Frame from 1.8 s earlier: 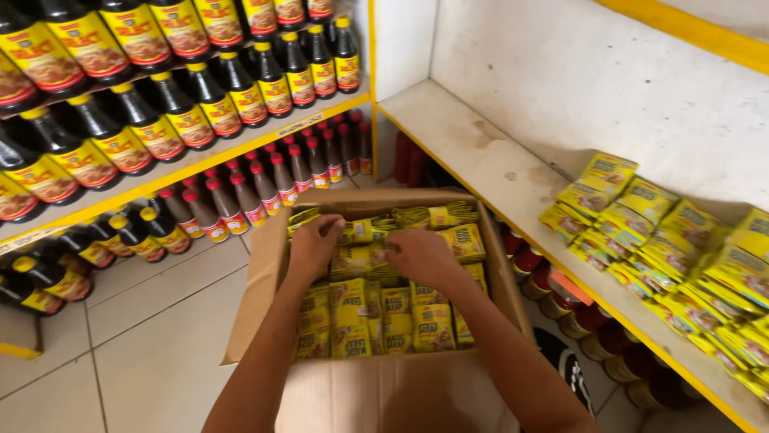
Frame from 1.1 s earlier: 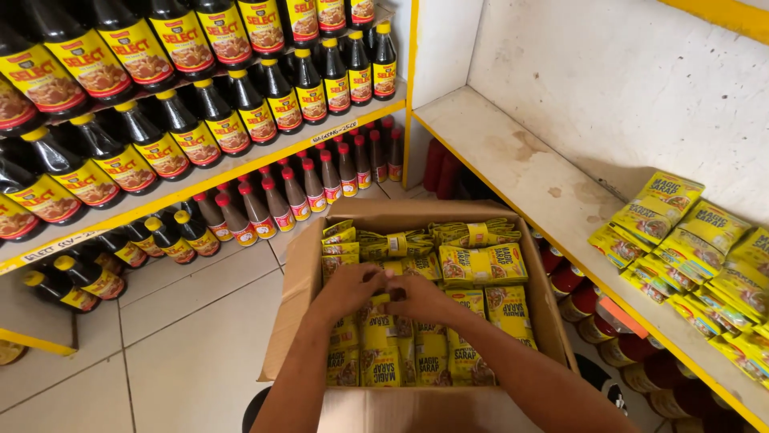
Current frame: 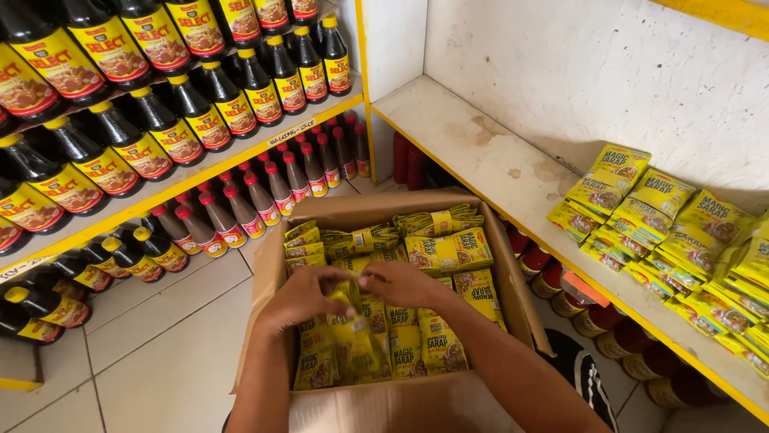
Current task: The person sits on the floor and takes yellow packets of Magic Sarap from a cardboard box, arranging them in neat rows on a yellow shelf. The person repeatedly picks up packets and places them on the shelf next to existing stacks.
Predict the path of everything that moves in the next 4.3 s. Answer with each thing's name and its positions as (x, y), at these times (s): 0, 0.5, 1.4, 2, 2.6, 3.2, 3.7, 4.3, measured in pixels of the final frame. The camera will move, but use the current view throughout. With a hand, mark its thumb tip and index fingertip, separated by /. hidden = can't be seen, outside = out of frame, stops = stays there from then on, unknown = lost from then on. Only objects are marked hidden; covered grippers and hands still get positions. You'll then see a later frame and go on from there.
yellow Magic Sarap packet bundle: (354, 331) (359, 231) (363, 199) (635, 198) (687, 211) (698, 209) stops
left hand: (348, 314)/(351, 282) (311, 234)/(324, 227) (370, 254)/(375, 240) (609, 228)/(613, 233) (660, 222)/(636, 208) (675, 221)/(654, 205) (430, 226)/(424, 226) (341, 245)/(335, 231)
right hand: (361, 283)/(366, 283) (401, 227)/(378, 232) (393, 244)/(402, 222) (638, 270)/(681, 242) (635, 278)/(682, 256) (629, 284)/(661, 262) (460, 243)/(470, 220) (373, 254)/(368, 229)

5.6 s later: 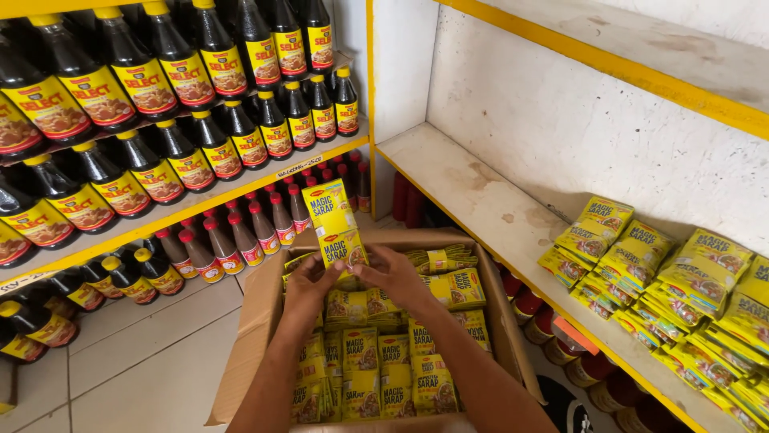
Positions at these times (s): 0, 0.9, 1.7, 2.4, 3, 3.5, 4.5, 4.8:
yellow Magic Sarap packet bundle: (335, 226) (475, 214) (648, 238) stops
yellow Magic Sarap packet bundle: (361, 304) (361, 304) (361, 304) (361, 304) (361, 304) (357, 304) (363, 244) (372, 249)
left hand: (339, 264)/(339, 253) (464, 253)/(465, 241) (631, 238)/(622, 250) (513, 269)/(505, 265) (355, 257)/(352, 255) (356, 255)/(353, 252) (350, 258)/(356, 242) (368, 269)/(361, 247)
right hand: (356, 269)/(354, 249) (479, 286)/(505, 246) (604, 299)/(650, 272) (530, 302)/(547, 280) (371, 301)/(370, 277) (361, 335)/(358, 288) (385, 241)/(380, 229) (391, 244)/(393, 227)

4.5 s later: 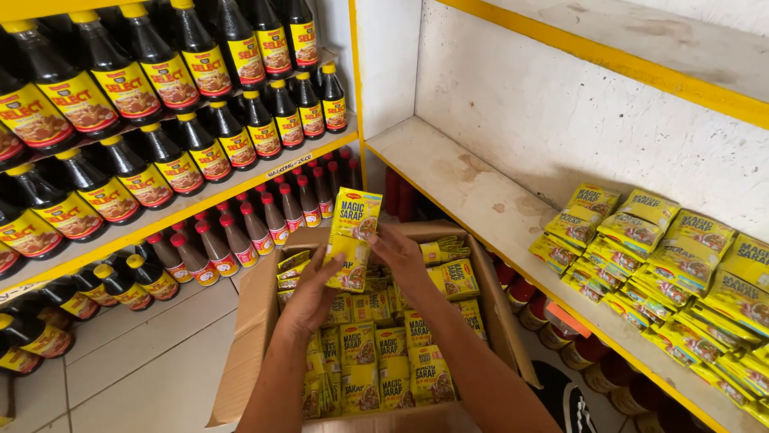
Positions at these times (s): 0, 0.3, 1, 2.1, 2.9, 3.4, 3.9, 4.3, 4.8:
yellow Magic Sarap packet bundle: (352, 239) (361, 244) (343, 224) (585, 197) (601, 202) (593, 198) stops
yellow Magic Sarap packet bundle: (447, 281) (447, 281) (447, 281) (447, 281) (447, 281) (447, 281) (447, 281) (422, 283) (393, 269)
left hand: (338, 255)/(345, 238) (357, 265)/(350, 243) (348, 257)/(347, 244) (571, 211)/(577, 207) (579, 213)/(561, 199) (536, 219)/(531, 208) (377, 248)/(380, 262) (388, 263)/(388, 282) (379, 253)/(385, 253)
right hand: (374, 236)/(369, 224) (379, 238)/(382, 222) (364, 247)/(357, 256) (552, 272)/(585, 240) (553, 274)/(597, 243) (535, 287)/(562, 256) (417, 277)/(423, 263) (406, 312)/(405, 271) (396, 289)/(401, 256)

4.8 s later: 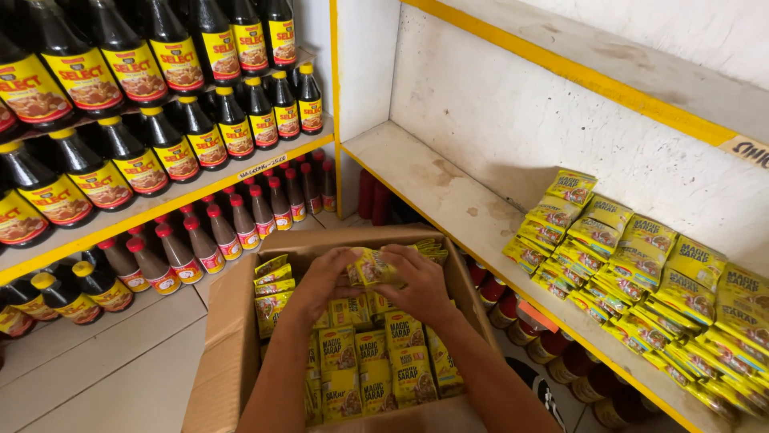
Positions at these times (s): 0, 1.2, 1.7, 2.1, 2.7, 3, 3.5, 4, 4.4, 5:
yellow Magic Sarap packet bundle: (374, 267) (400, 219) (483, 206) (502, 205) (508, 209) stops
yellow Magic Sarap packet bundle: (423, 250) (423, 250) (423, 250) (423, 250) (423, 250) (398, 251) (390, 236) (380, 256) (385, 259) (364, 252)
left hand: (357, 252)/(361, 253) (387, 239)/(388, 238) (449, 229)/(454, 223) (469, 224)/(473, 216) (432, 212)/(431, 205) (370, 250)/(366, 248) (373, 270)/(364, 250) (378, 253)/(339, 238) (390, 258)/(357, 228) (328, 230)/(333, 236)
right hand: (375, 287)/(380, 254) (409, 237)/(415, 219) (450, 235)/(457, 213) (456, 239)/(477, 223) (433, 242)/(439, 228) (408, 264)/(403, 243) (398, 258)/(403, 235) (391, 262)/(386, 242) (389, 265)/(385, 240) (395, 255)/(384, 260)

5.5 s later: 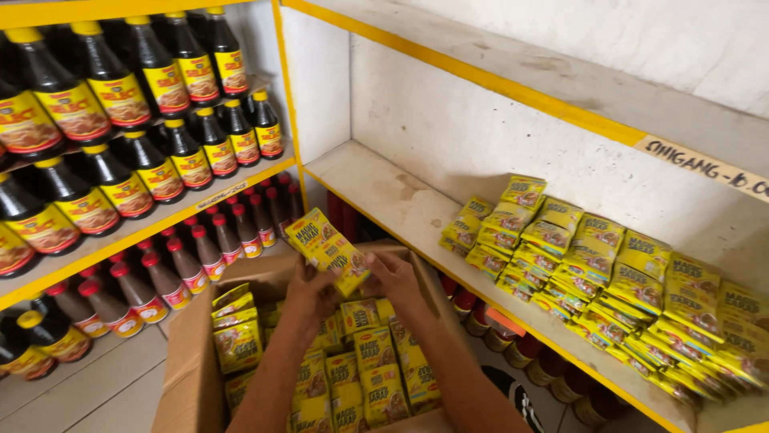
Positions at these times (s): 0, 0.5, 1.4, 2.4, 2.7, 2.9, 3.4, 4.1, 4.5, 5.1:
yellow Magic Sarap packet bundle: (329, 250) (453, 197) (477, 214) (480, 199) stops
yellow Magic Sarap packet bundle: hidden hidden hidden (383, 300) (362, 303) (362, 286) (335, 285) (328, 285) (333, 280) (397, 201)
left hand: (340, 273)/(317, 243) (435, 206)/(450, 202) (452, 203)/(460, 206) (327, 299)/(333, 302) (328, 296)/(331, 303) (347, 311)/(341, 306) (363, 315)/(319, 265) (300, 272)/(314, 274) (319, 281)/(325, 281) (377, 191)/(395, 201)
right hand: (369, 257)/(361, 259) (429, 241)/(443, 228) (433, 248)/(448, 234) (348, 333)/(348, 306) (360, 300)/(358, 283) (367, 268)/(368, 260) (339, 289)/(343, 281) (339, 287)/(330, 286) (343, 283)/(335, 280) (394, 253)/(412, 225)

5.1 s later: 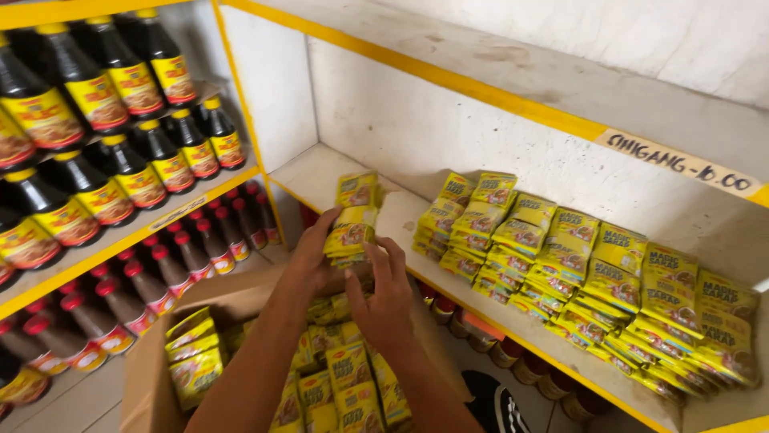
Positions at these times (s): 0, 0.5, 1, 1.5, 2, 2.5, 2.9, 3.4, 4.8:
yellow Magic Sarap packet bundle: (353, 218) (433, 187) (446, 194) stops
yellow Magic Sarap packet bundle: hidden hidden hidden hidden (304, 336) (306, 342) (310, 334) (295, 318) (531, 269)
left hand: (334, 208)/(355, 215) (421, 175)/(429, 186) (440, 181)/(444, 196) (383, 196)/(387, 207) (294, 304)/(296, 314) (308, 339)/(311, 337) (304, 323)/(320, 329) (296, 314)/(294, 306) (525, 288)/(519, 257)
right hand: (350, 274)/(366, 244) (394, 255)/(425, 228) (394, 247)/(415, 225) (366, 269)/(372, 250) (315, 324)/(313, 313) (321, 368)/(319, 346) (314, 314)/(319, 301) (320, 290)/(326, 267) (534, 326)/(552, 294)

